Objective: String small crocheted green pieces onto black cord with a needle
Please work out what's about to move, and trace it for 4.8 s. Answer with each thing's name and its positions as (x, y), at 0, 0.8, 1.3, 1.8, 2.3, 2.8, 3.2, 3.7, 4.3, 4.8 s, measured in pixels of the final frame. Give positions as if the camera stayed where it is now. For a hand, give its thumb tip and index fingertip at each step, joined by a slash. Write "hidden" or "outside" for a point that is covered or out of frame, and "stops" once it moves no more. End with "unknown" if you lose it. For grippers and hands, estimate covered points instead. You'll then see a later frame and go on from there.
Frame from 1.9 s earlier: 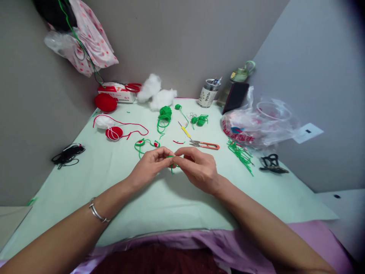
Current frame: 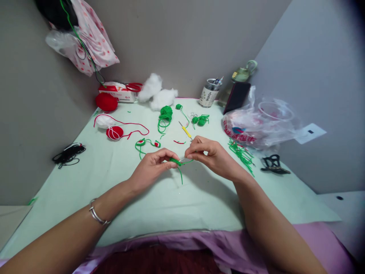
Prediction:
metal yarn needle: (183, 158) (186, 151) (188, 145) (182, 155) (182, 157) (181, 159) (182, 158) (183, 157) (185, 156) (183, 158)
left hand: (178, 164)/(179, 161) (177, 161)/(179, 161) (179, 163)/(175, 164) (177, 162)/(175, 158) (178, 162)/(178, 159) (177, 162)/(179, 161) (177, 161)/(176, 159) (178, 163)/(171, 161) (177, 163)/(178, 160) (177, 164)/(178, 161)
right hand: (188, 155)/(185, 159) (182, 158)/(177, 158) (188, 148)/(186, 154) (188, 150)/(186, 154) (188, 154)/(184, 157) (186, 156)/(182, 159) (182, 154)/(177, 154) (183, 153)/(181, 156) (189, 149)/(187, 152) (189, 153)/(184, 156)

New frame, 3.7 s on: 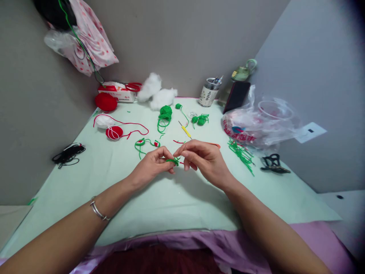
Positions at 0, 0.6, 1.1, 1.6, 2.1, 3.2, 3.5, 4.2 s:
metal yarn needle: (183, 157) (185, 155) (182, 158) (181, 160) hidden (189, 147) (181, 158) (181, 160)
left hand: (177, 163)/(171, 161) (177, 163)/(177, 159) (177, 163)/(178, 161) stops
right hand: (182, 152)/(180, 156) (188, 149)/(187, 151) (189, 153)/(184, 156) (184, 157)/(179, 160) (180, 160)/(172, 162) (191, 146)/(188, 148) (188, 153)/(183, 157) (186, 157)/(180, 161)

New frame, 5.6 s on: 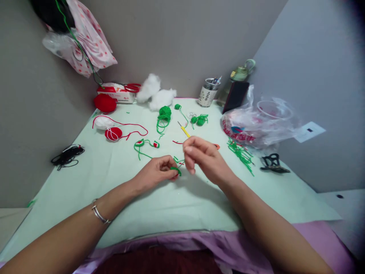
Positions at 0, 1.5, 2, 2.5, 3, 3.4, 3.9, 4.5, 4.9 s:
green crocheted watermelon piece: (176, 170) (177, 164) (177, 165) (176, 162) (176, 168) (176, 164) (176, 160) stops
metal yarn needle: (184, 150) (180, 160) (181, 159) (182, 155) (184, 150) (186, 146) (180, 154) stops
left hand: (182, 172)/(177, 171) (178, 166)/(177, 163) (177, 165)/(177, 163) (176, 162)/(175, 161) (178, 162)/(172, 161) (178, 164)/(175, 162) (175, 160)/(175, 157) stops
right hand: (185, 147)/(186, 152) (185, 157)/(179, 160) (188, 154)/(183, 159) (182, 156)/(178, 158) (176, 163)/(170, 164) (189, 146)/(187, 151) (188, 149)/(185, 153) (188, 153)/(184, 157) (185, 153)/(182, 157)

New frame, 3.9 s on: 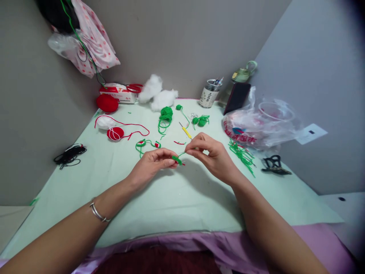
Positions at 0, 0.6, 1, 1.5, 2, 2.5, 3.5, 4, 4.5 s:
metal yarn needle: (182, 155) (181, 157) (181, 157) (182, 153) (183, 149) (191, 143) (179, 158) hidden hidden
left hand: (176, 160)/(177, 158) (175, 161)/(177, 159) (176, 159)/(177, 159) (177, 160)/(177, 162) (180, 163)/(176, 166) (176, 159)/(175, 159) (175, 159)/(176, 159) (176, 159)/(173, 158) (178, 161)/(175, 162)
right hand: (189, 150)/(186, 153) (189, 153)/(185, 158) (187, 154)/(183, 157) (180, 157)/(174, 157) (185, 152)/(183, 155) (193, 141)/(192, 146) (186, 154)/(182, 159) (181, 157)/(174, 154) (178, 159)/(174, 161)

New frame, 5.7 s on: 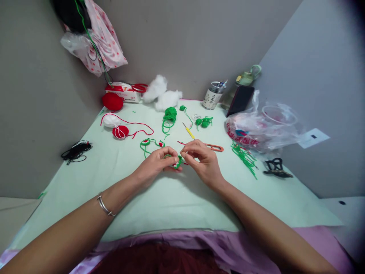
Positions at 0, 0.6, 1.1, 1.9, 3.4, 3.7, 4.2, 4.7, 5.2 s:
green crocheted watermelon piece: (178, 162) (179, 162) (176, 158) (177, 157) (178, 166) (179, 166) (176, 157) (171, 150) (171, 151)
metal yarn needle: (181, 155) (186, 151) (191, 146) (183, 155) hidden (185, 149) (193, 143) (181, 153) (182, 155)
left hand: (181, 158)/(177, 160) (183, 160)/(180, 161) (179, 155)/(177, 155) (178, 152)/(178, 154) (183, 162)/(180, 164) (184, 163)/(181, 164) (184, 159)/(178, 155) (176, 151)/(175, 150) (177, 153)/(176, 152)
right hand: (183, 154)/(182, 155) (183, 152)/(183, 154) (193, 145)/(192, 149) (189, 152)/(185, 156) (184, 159)/(178, 160) (188, 150)/(187, 155) (195, 144)/(194, 147) (189, 153)/(184, 155) (190, 155)/(185, 158)

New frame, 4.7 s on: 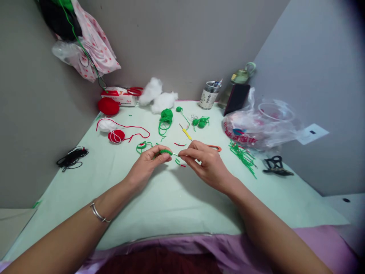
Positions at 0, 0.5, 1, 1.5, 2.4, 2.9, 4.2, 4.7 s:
green crocheted watermelon piece: (166, 153) (166, 154) (167, 157) (168, 155) (178, 167) (178, 170) (177, 167) (169, 157)
metal yarn needle: (175, 155) (176, 157) (174, 159) (173, 156) hidden hidden (185, 156) (182, 156)
orange thread snips: (213, 148) (213, 148) (213, 148) (213, 148) (213, 148) (213, 148) (213, 148) (199, 147)
left hand: (170, 154)/(170, 153) (171, 156)/(171, 155) (174, 160)/(173, 160) (172, 155)/(172, 156) (181, 171)/(177, 176) (183, 173)/(183, 175) (183, 170)/(180, 174) (175, 159)/(173, 160)
right hand: (184, 156)/(179, 157) (185, 157)/(180, 161) (180, 159)/(177, 164) (181, 159)/(174, 157) (181, 159)/(182, 162) (178, 163)/(179, 166) (184, 149)/(186, 154) (201, 151)/(197, 148)

